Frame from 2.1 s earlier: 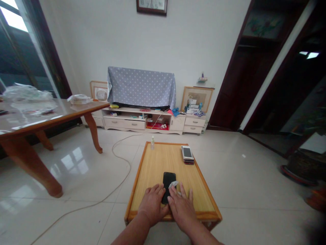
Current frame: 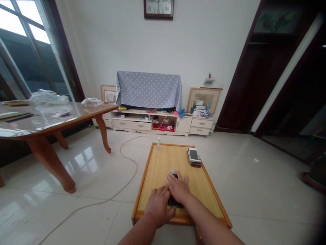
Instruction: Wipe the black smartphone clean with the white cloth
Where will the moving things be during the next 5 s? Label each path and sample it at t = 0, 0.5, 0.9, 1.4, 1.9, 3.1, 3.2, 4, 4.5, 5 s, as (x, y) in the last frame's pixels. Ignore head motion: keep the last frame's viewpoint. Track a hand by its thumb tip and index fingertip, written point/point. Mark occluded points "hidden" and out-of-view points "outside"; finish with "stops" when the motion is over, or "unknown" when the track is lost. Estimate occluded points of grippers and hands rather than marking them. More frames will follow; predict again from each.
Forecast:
white cloth: (172, 174) (179, 175) (173, 180) (178, 182) (180, 196) (175, 180) (176, 186) (174, 194) (175, 195) (183, 192)
left hand: (175, 210)/(175, 192) (175, 210)/(174, 192) (174, 209)/(174, 190) (175, 208)/(173, 193) (175, 207)/(173, 193) (175, 209)/(174, 191) (174, 207)/(174, 192) (172, 208)/(172, 185) (174, 209)/(173, 189) (175, 208)/(175, 192)
right hand: (170, 180)/(168, 176) (174, 181)/(173, 178) (171, 187)/(170, 183) (175, 192)/(173, 186) (177, 213)/(175, 201) (173, 188)/(170, 184) (174, 199)/(171, 192) (174, 211)/(169, 201) (175, 208)/(171, 199) (180, 205)/(177, 197)

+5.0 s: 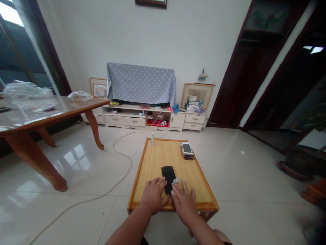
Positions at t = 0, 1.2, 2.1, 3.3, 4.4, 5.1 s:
black smartphone: (169, 180) (171, 180) (173, 178) (184, 175) (187, 172) (183, 172)
white cloth: (176, 182) (177, 180) (176, 180) (192, 168) (192, 172) (193, 171)
left hand: (169, 197)/(168, 183) (168, 194)/(167, 183) (176, 180)/(173, 183) (185, 180)/(184, 178) (187, 171)/(183, 170) (183, 171)/(178, 165)
right hand: (173, 194)/(171, 187) (179, 185)/(175, 181) (180, 185)/(177, 180) (191, 165)/(191, 170) (192, 169)/(191, 168) (193, 171)/(192, 169)

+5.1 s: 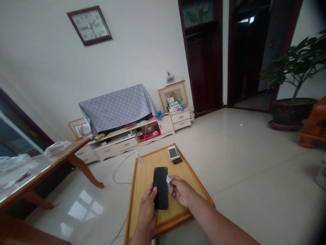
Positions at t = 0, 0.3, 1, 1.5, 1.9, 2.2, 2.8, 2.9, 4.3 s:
black smartphone: (160, 188) (157, 185) (170, 189) (169, 187) (161, 193) (154, 187) (148, 190) (148, 191) (150, 190)
white cloth: (170, 182) (165, 191) (178, 179) (177, 180) (171, 177) (150, 187) (150, 176) (154, 173) (145, 195)
left hand: (157, 188)/(156, 182) (154, 185)/(153, 180) (174, 201)/(164, 183) (171, 197)/(169, 186) (153, 191)/(156, 186) (144, 189)/(151, 185) (137, 191)/(144, 185) (137, 191)/(143, 185) (142, 193)/(148, 190)
right hand: (168, 182)/(169, 180) (163, 188)/(165, 189) (176, 173)/(178, 179) (176, 172)/(176, 179) (171, 176)/(169, 173) (150, 205)/(145, 193) (150, 193)/(146, 182) (153, 189)/(150, 178) (146, 206)/(142, 197)

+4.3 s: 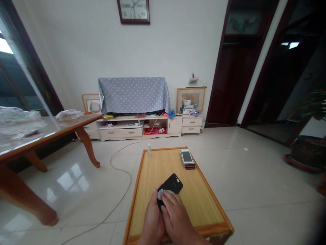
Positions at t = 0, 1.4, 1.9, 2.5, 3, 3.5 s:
black smartphone: (169, 191) (173, 191) (170, 189) (171, 196) stops
white cloth: (164, 194) (164, 190) (165, 191) (179, 177) (180, 176) (176, 181)
right hand: (165, 208)/(160, 196) (164, 207)/(161, 189) (162, 212)/(160, 193) (174, 192)/(173, 178) (176, 190)/(176, 176) (171, 196)/(170, 181)

